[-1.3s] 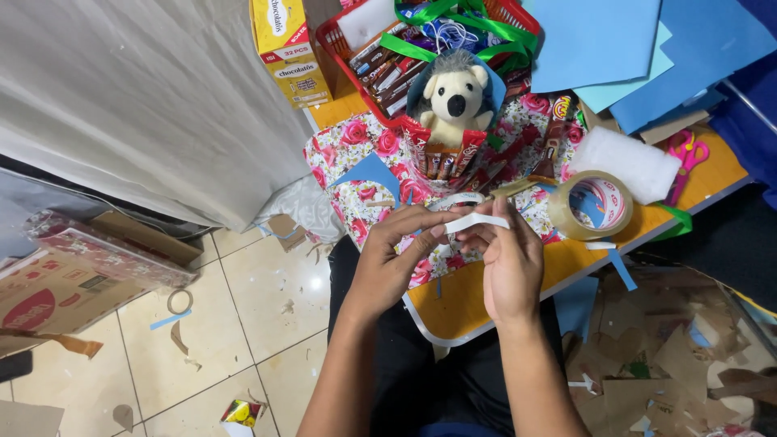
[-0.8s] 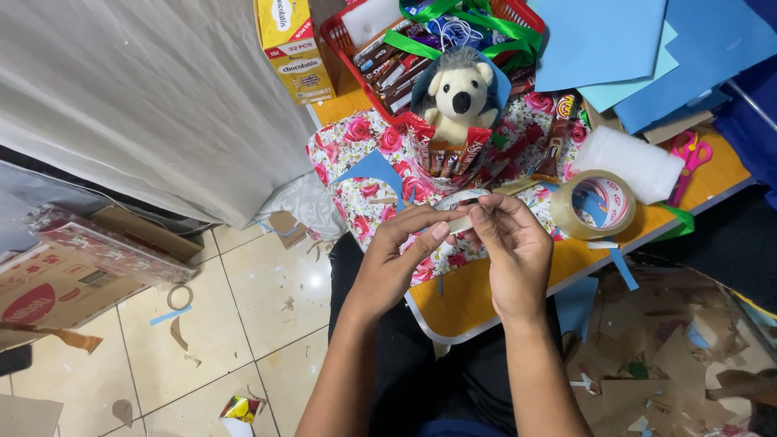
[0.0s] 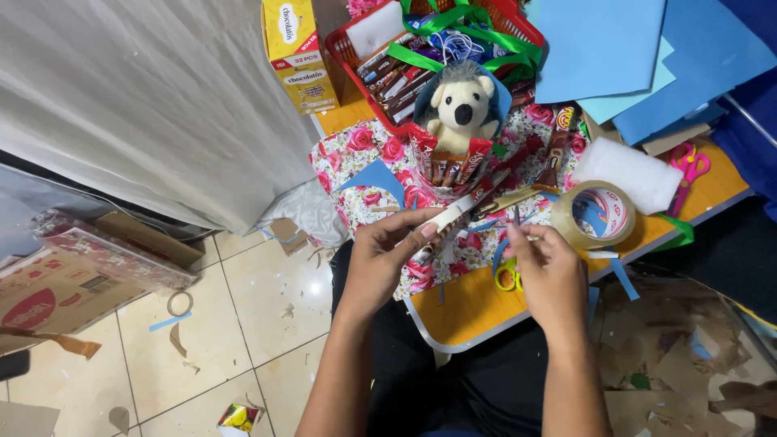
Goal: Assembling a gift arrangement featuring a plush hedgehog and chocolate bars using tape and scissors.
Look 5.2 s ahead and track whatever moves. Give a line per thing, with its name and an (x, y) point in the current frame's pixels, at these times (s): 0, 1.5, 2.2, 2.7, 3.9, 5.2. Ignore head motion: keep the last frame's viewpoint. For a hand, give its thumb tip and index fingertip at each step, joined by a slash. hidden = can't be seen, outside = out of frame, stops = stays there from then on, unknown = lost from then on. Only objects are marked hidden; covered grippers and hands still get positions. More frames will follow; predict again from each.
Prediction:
thin white tape roll: (449, 216) (460, 213) (466, 229) (453, 217) (447, 292) (447, 292)
yellow-handled scissors: (512, 257) (528, 287) (503, 278) (599, 263) (514, 245) (517, 246)
long red-brown chocolate bar: (474, 200) (474, 200) (474, 200) (474, 200) (474, 200) (467, 218)
short white tape strip: hidden hidden hidden hidden (439, 222) (483, 243)
left hand: (435, 230)/(441, 210) (441, 225)/(451, 205) (454, 240)/(465, 220) (428, 226)/(440, 208) (432, 224)/(431, 221) (429, 248)/(425, 234)
right hand: (511, 227)/(514, 236) (526, 326)/(508, 294) (523, 315)/(479, 289) (599, 299)/(571, 263) (502, 265)/(501, 250) (487, 249)/(482, 237)

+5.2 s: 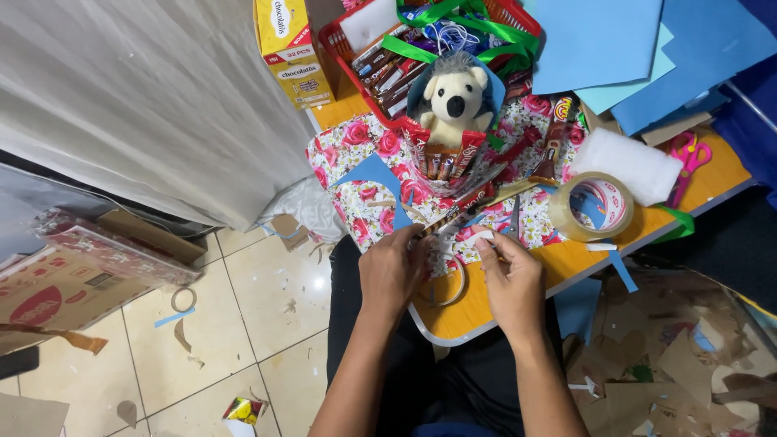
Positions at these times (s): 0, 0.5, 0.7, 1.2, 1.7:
long red-brown chocolate bar: (458, 211) (471, 209) (479, 214) (491, 216) (492, 214)
short white tape strip: (478, 237) (449, 239) (452, 246) (459, 246) (465, 246)
left hand: (424, 242)/(421, 228) (417, 248)/(427, 224) (424, 254)/(436, 226) (436, 259)/(442, 228) (446, 262)/(456, 233)
right hand: (482, 242)/(477, 231) (449, 252)/(498, 206) (453, 253)/(517, 206) (463, 255)/(504, 214) (467, 257)/(504, 216)

